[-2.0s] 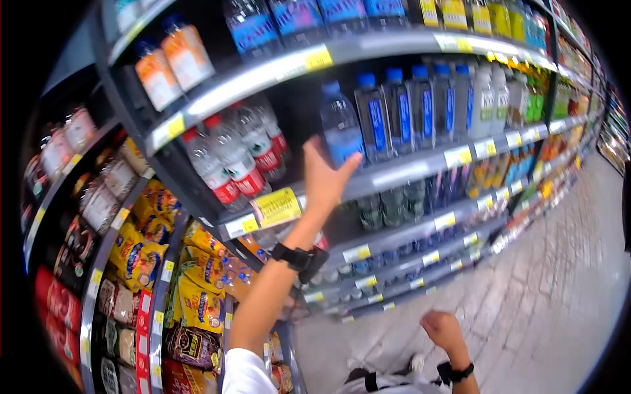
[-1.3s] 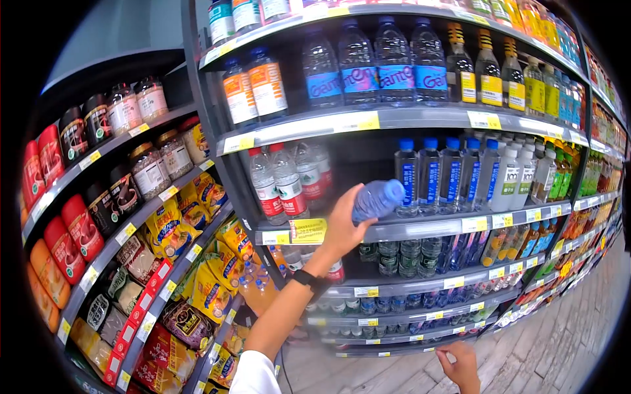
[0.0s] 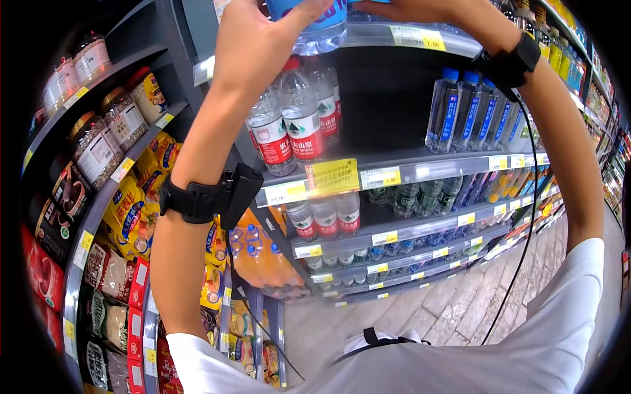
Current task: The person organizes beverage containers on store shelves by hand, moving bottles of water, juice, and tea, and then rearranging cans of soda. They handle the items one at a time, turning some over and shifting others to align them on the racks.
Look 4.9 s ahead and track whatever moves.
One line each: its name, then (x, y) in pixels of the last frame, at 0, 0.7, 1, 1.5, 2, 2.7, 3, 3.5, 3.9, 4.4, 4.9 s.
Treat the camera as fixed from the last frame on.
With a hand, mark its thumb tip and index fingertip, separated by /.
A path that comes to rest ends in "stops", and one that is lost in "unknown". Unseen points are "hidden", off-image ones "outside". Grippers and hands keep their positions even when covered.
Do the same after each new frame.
Ganten water bottle with blue label: (311, 18) (312, 34) (317, 26) (328, 12) (341, 8) outside outside outside outside outside outside
left hand: (327, 2)/outside (321, 12)/outside (325, 10)/(310, 3) (356, 33)/(325, 20) (372, 37)/(334, 13) outside outside outside outside stops
right hand: (366, 10)/outside (363, 12)/(365, 10) (368, 9)/(372, 8) outside (482, 20)/(478, 17) outside outside outside outside outside outside

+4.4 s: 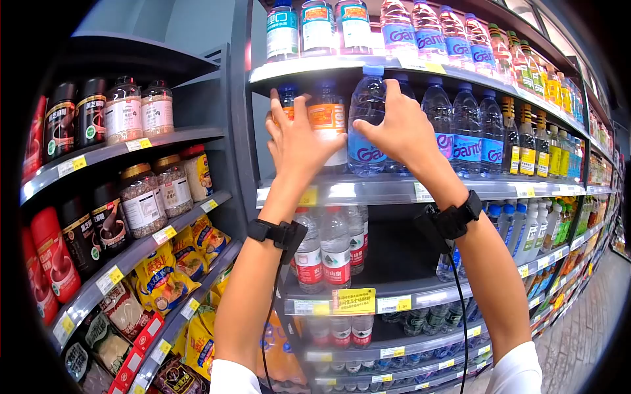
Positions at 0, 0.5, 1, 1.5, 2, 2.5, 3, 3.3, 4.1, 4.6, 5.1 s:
Ganten water bottle with blue label: (369, 123) (366, 122) (364, 125) (366, 127) (368, 127) (368, 131) (372, 136) stops
blue-capped soda water bottle: (449, 261) (449, 261) (449, 261) (449, 261) (449, 261) (449, 261) (449, 261) (449, 261) (475, 241) (478, 244) (476, 248)
left hand: (342, 135)/(305, 97) (339, 134)/(303, 95) (338, 134)/(304, 96) (338, 138)/(300, 92) (333, 136)/(270, 95) (335, 134)/(269, 97) (403, 187)/(384, 150) (461, 254)/(437, 224) (466, 209)/(458, 193) (487, 211)/(468, 197) (481, 210)/(462, 201)
right hand: (360, 121)/(388, 91) (358, 123)/(383, 92) (347, 105)/(373, 93) (343, 97)/(374, 84) (359, 100)/(365, 88) (364, 117)/(380, 109) (550, 225)/(552, 210) (539, 250)/(542, 243) (514, 210)/(509, 190) (505, 206)/(498, 199) (500, 208)/(498, 204)

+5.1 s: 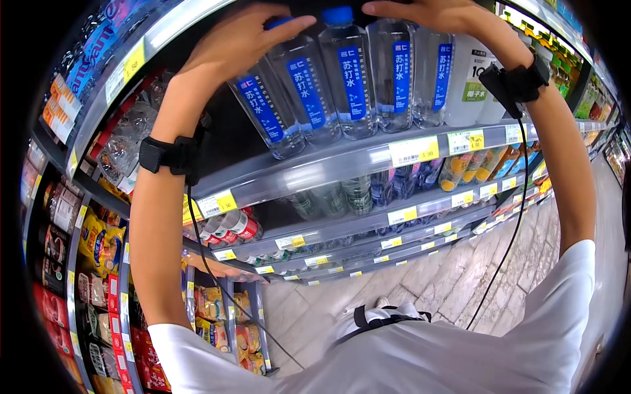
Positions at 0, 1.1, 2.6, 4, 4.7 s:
blue-capped soda water bottle: (264, 108) (243, 113) (236, 108) hidden (241, 106)
blue-capped soda water bottle: (305, 89) (284, 90) (268, 98) stops
blue-capped soda water bottle: (348, 76) (348, 76) (331, 77) (272, 98) (314, 84)
left hand: (303, 25)/(270, 23) (273, 35)/(256, 21) (246, 94)/(237, 67) (249, 127)/(237, 95) (271, 145)/(236, 106)
right hand: (360, 11)/(381, 10) (369, 7)/(388, 6) (297, 25)/(303, 16) (248, 49)/(256, 21) (292, 30)/(274, 19)

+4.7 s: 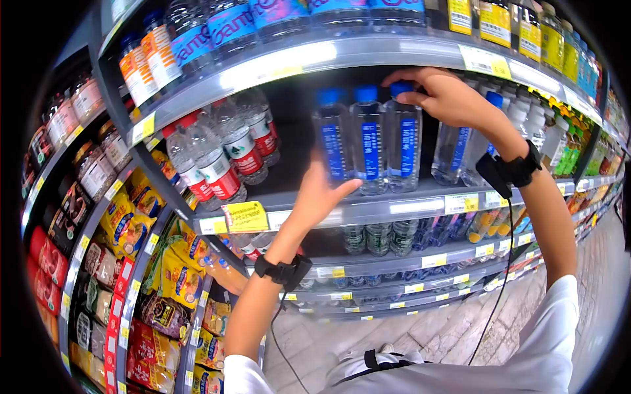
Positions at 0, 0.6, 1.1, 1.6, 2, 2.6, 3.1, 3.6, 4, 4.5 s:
blue-capped soda water bottle: (452, 148) (455, 139) (438, 143) stops
blue-capped soda water bottle: (480, 156) (480, 156) (480, 156) (482, 141) (470, 140) (463, 141) (467, 148) stops
left hand: (356, 179)/(330, 139) (353, 183)/(331, 141) (360, 186)/(322, 138) (408, 225)/(429, 195) (403, 223)/(418, 191) (413, 226)/(426, 195) (445, 239)/(464, 206) (452, 228)/(467, 201) (451, 226)/(463, 199) (439, 227)/(453, 201)
right hand: (402, 93)/(387, 79) (455, 100)/(446, 87) (435, 105)/(423, 83) (473, 104)/(476, 89) (462, 105)/(470, 97) (469, 92)/(468, 88) (475, 229)/(478, 210) (470, 220)/(471, 196) (464, 218)/(469, 193) (466, 214)/(469, 194)

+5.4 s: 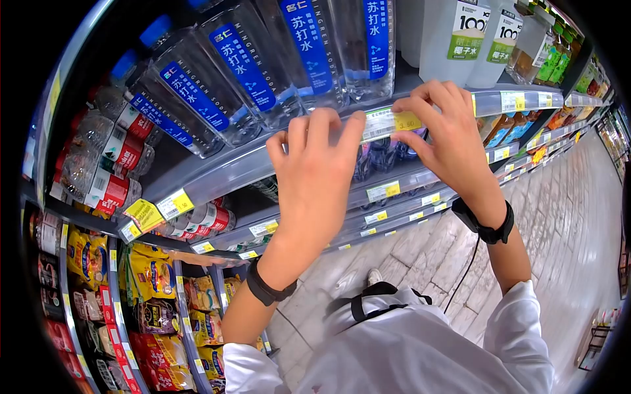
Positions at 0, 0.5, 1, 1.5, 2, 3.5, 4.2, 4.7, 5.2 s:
white and yellow price tag: (391, 121) (382, 122) (365, 126) (324, 138) (299, 146) (319, 144) stops
left hand: (336, 151)/(354, 117) (349, 156)/(361, 116) (335, 157)/(345, 119) (297, 168)/(303, 133) (281, 173)/(283, 139) (315, 173)/(316, 142) (515, 149)/(531, 121) (491, 149)/(503, 118) (488, 147)/(494, 126)
right hand: (403, 132)/(401, 107) (394, 137)/(394, 110) (381, 146)/(376, 114) (345, 146)/(331, 124) (326, 147)/(304, 132) (369, 216)/(369, 190) unknown

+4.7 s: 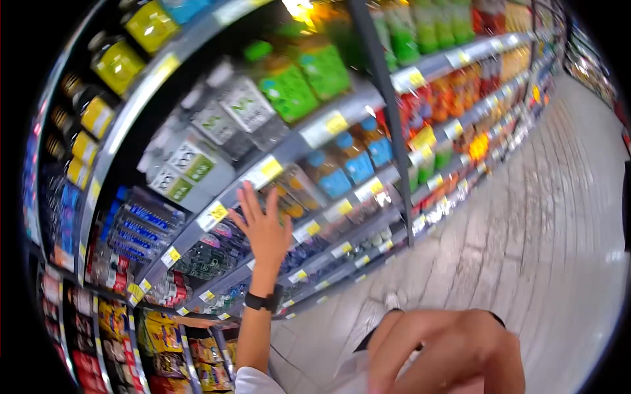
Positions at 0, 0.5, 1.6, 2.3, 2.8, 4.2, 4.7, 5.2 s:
left hand: (286, 215)/(274, 187) (280, 215)/(273, 197) (480, 106)/(483, 101) (485, 143)/(483, 132) (523, 125)/(519, 117) (547, 81)/(545, 76) (545, 82)/(540, 73) (543, 80)/(537, 72)
right hand: outside (323, 91)/(321, 68) (533, 106)/(533, 106) (573, 151)/(572, 151) (586, 142)/(586, 142) (562, 79)/(561, 77) (541, 49)/(537, 42) (532, 42)/(528, 39)

